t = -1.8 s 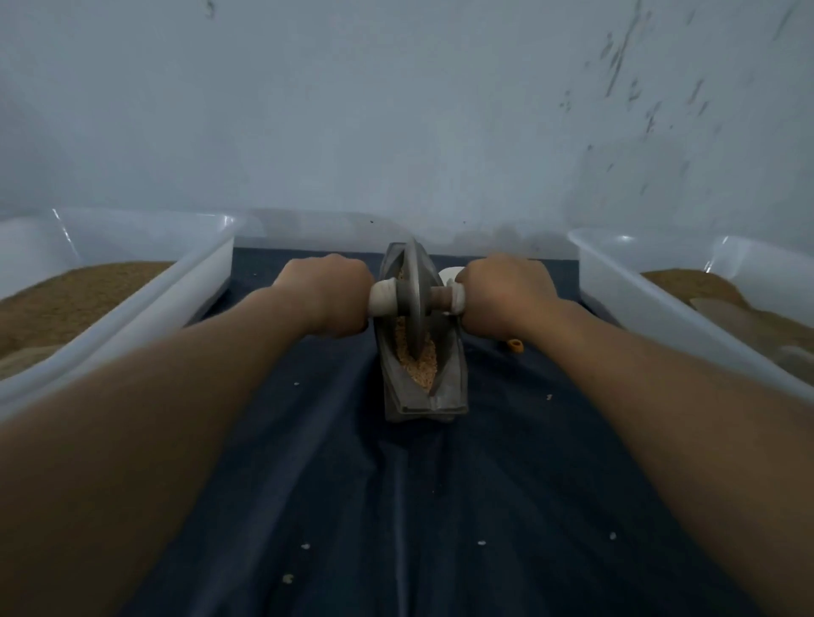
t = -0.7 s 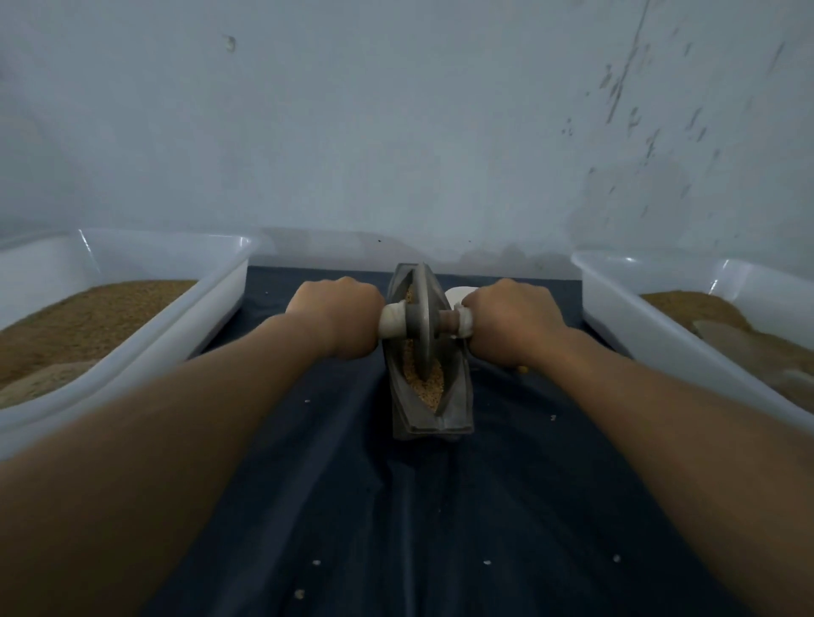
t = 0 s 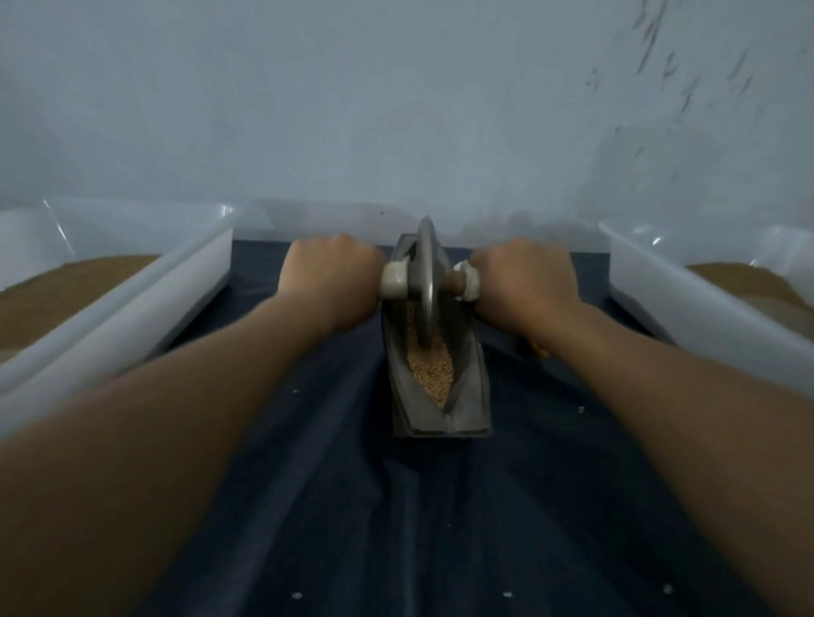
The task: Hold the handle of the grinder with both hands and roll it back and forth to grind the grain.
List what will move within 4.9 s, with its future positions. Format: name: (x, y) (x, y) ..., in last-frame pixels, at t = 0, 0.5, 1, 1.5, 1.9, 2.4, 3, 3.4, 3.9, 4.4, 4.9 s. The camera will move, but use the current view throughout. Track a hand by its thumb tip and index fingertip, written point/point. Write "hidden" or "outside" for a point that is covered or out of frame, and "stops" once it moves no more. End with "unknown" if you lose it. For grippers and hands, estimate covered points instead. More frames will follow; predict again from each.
metal grinding wheel with white handles: (427, 280) (431, 290) (425, 289) (437, 312) (428, 259) (437, 320) (426, 286) (443, 318) (420, 270) (415, 265) (302, 204)
orange-handled brush: (537, 347) (537, 347) (537, 347) (537, 347) (537, 347) (537, 347) (537, 347) (537, 347) (537, 347) (537, 347) (521, 319)
left hand: (366, 286)/(366, 281) (373, 316)/(362, 300) (359, 292)/(358, 291) (359, 317)/(355, 312) (372, 264)/(369, 261) (345, 326)/(342, 324) (346, 299)/(350, 295) (338, 321)/(345, 316) (351, 283)/(350, 284) (352, 280)/(346, 287) (317, 266)/(311, 272)
right hand: (467, 288)/(484, 292) (484, 308)/(489, 308) (479, 297)/(486, 292) (504, 326)/(511, 316) (481, 270)/(486, 264) (520, 328)/(522, 318) (489, 287)/(492, 279) (518, 336)/(514, 312) (490, 267)/(480, 255) (542, 264)/(554, 178) (503, 318)/(525, 287)

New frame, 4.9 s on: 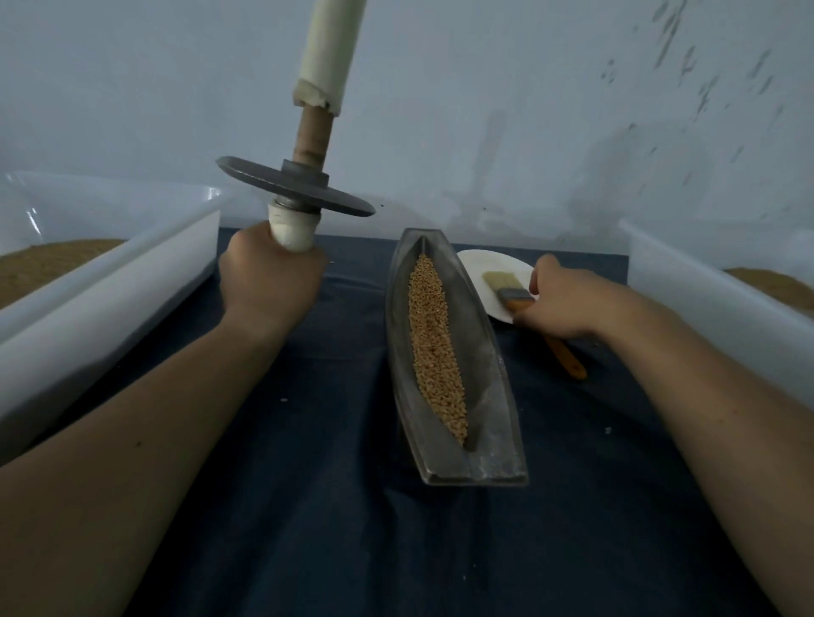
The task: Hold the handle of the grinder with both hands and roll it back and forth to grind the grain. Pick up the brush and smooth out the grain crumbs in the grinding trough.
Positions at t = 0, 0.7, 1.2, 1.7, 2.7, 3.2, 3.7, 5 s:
metal grinding wheel with white handles: (298, 186) (311, 197) (313, 197) (306, 193) (308, 192) (308, 192) (312, 193) (319, 197)
orange-handled brush: (539, 323) (468, 175) (485, 230) (454, 222) (469, 240) (474, 247) (478, 253) hidden
left hand: (312, 257)/(305, 263) (324, 262)/(314, 266) (329, 260)/(313, 266) (326, 260)/(311, 265) (326, 260)/(311, 259) (326, 257)/(308, 256) (329, 258)/(312, 261) (332, 265)/(317, 267)
right hand: (515, 321)/(539, 288) (499, 194)/(478, 180) (486, 227)/(468, 215) (440, 205)/(436, 215) (458, 212)/(453, 227) (459, 214)/(462, 239) (459, 214)/(461, 242) unknown

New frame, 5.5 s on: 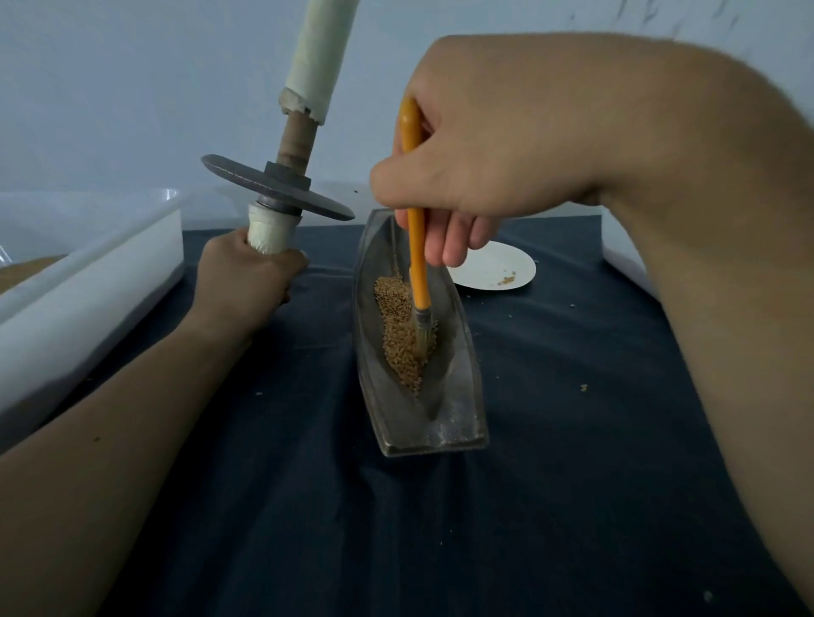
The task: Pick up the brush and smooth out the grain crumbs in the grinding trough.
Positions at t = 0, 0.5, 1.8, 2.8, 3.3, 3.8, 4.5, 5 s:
metal grinding wheel with white handles: (280, 187) (282, 188) (292, 191) (290, 189) (292, 190) (293, 192) (296, 191) (288, 190)
orange-handled brush: hidden (397, 250) (391, 249) (395, 217) (402, 216) (413, 230) (421, 211) (433, 209)

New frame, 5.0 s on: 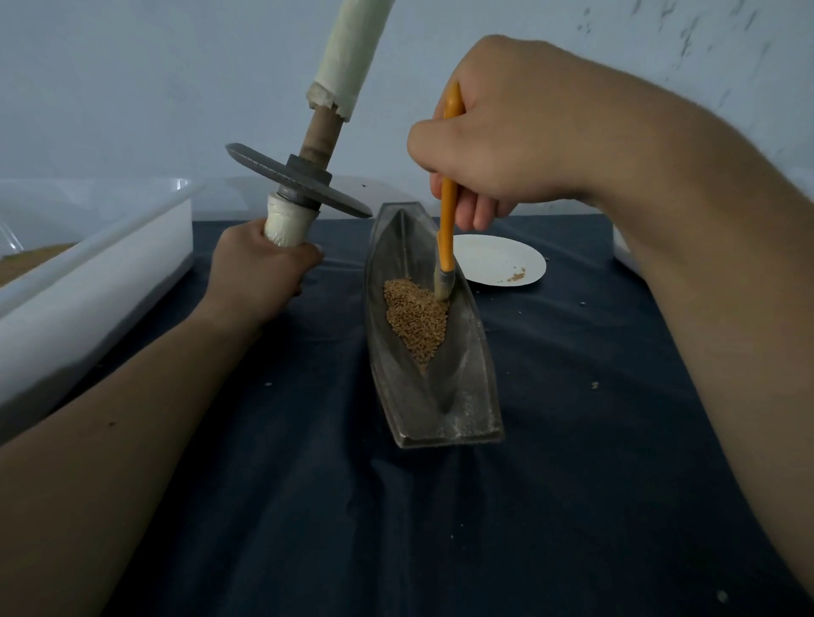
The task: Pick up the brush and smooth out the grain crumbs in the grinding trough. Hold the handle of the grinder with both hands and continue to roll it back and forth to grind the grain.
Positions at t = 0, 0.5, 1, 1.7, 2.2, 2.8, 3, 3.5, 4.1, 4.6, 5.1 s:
metal grinding wheel with white handles: (300, 181) (302, 182) (303, 180) (306, 181) (306, 183) (325, 191) (331, 193) (382, 204) (425, 266) (412, 260) (428, 277)
orange-handled brush: (449, 201) (419, 186) (413, 201) (415, 190) (515, 84) (518, 276) (509, 289) (508, 295) stops
left hand: (319, 245)/(299, 251) (320, 246)/(300, 251) (320, 244)/(301, 249) (321, 245)/(302, 252) (322, 248)/(300, 255) (328, 253)/(313, 253) (328, 256)/(313, 257) (347, 254)/(329, 258) (341, 273)/(347, 266) (342, 280)/(342, 273) (329, 287)/(326, 280)
right hand: (431, 138)/(444, 187) (410, 128)/(429, 164) (403, 147)/(415, 188) (398, 118)/(415, 177) (551, 50)/(534, 100) (539, 307)/(496, 269) (556, 325)/(498, 281) (511, 241)/(450, 114) (491, 283)/(499, 279) (487, 276)/(494, 268) (500, 297)/(503, 289)

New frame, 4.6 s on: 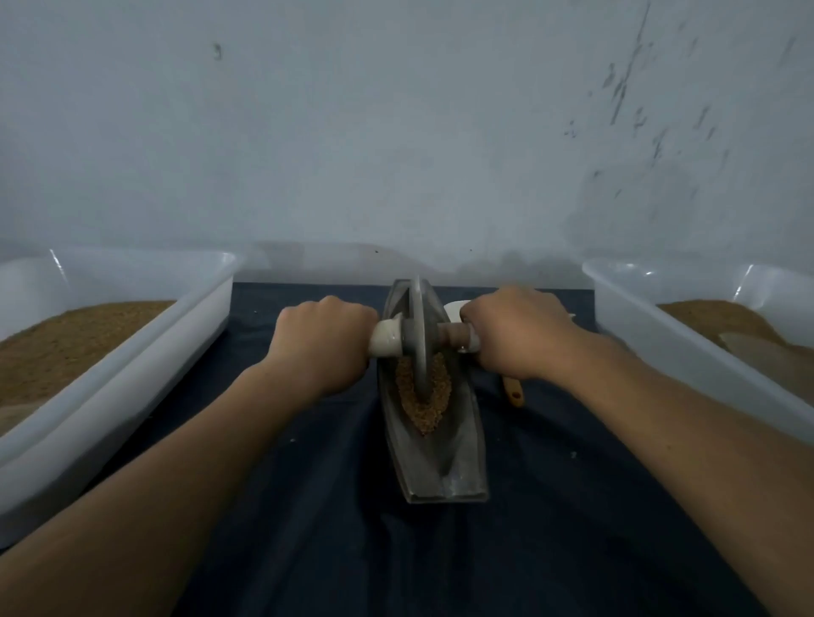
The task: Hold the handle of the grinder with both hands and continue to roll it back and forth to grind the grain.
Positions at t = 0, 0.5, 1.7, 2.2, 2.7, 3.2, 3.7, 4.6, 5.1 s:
metal grinding wheel with white handles: (420, 336) (433, 351) (431, 325) (434, 363) (426, 339) (423, 313) (441, 367) (421, 323) (443, 368)
left hand: (360, 350)/(361, 345) (349, 356)/(347, 350) (369, 330)/(371, 324) (341, 390)/(335, 374) (355, 368)/(350, 352) (362, 324)/(356, 313) (345, 373)/(334, 361) (358, 328)/(353, 322) (341, 379)/(337, 365)
right hand: (483, 351)/(489, 346) (494, 370)/(496, 364) (466, 345)/(468, 345) (500, 375)/(500, 362) (482, 347)/(489, 345) (476, 318)/(479, 323) (509, 388)/(518, 378) (486, 322)/(484, 325) (514, 393)/(512, 379)

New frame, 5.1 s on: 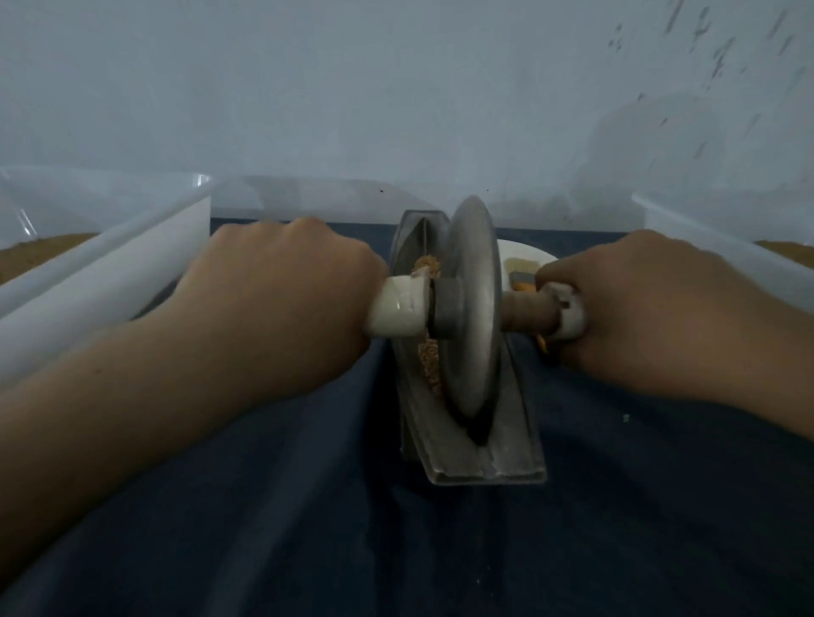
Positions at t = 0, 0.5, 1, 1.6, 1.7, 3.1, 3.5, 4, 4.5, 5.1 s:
metal grinding wheel with white handles: (469, 308) (452, 285) (440, 240) (440, 254) (441, 237) (440, 244) (460, 302) (452, 296) (432, 248) (445, 241)
left hand: (339, 320)/(333, 304) (355, 293)/(350, 283) (365, 239)/(363, 231) (366, 249)/(362, 247) (365, 235)/(363, 233) (359, 245)/(358, 248) (344, 303)/(335, 293) (347, 323)/(349, 308) (362, 269)/(359, 259) (376, 241)/(374, 232)
right hand: (559, 340)/(558, 323) (535, 302)/(552, 298) (514, 243)/(512, 249) (517, 264)/(519, 266) (515, 248)/(513, 250) (516, 247)/(519, 248) (551, 316)/(560, 302) (555, 314)/(571, 301) (523, 260)/(519, 261) (515, 255)/(515, 261)

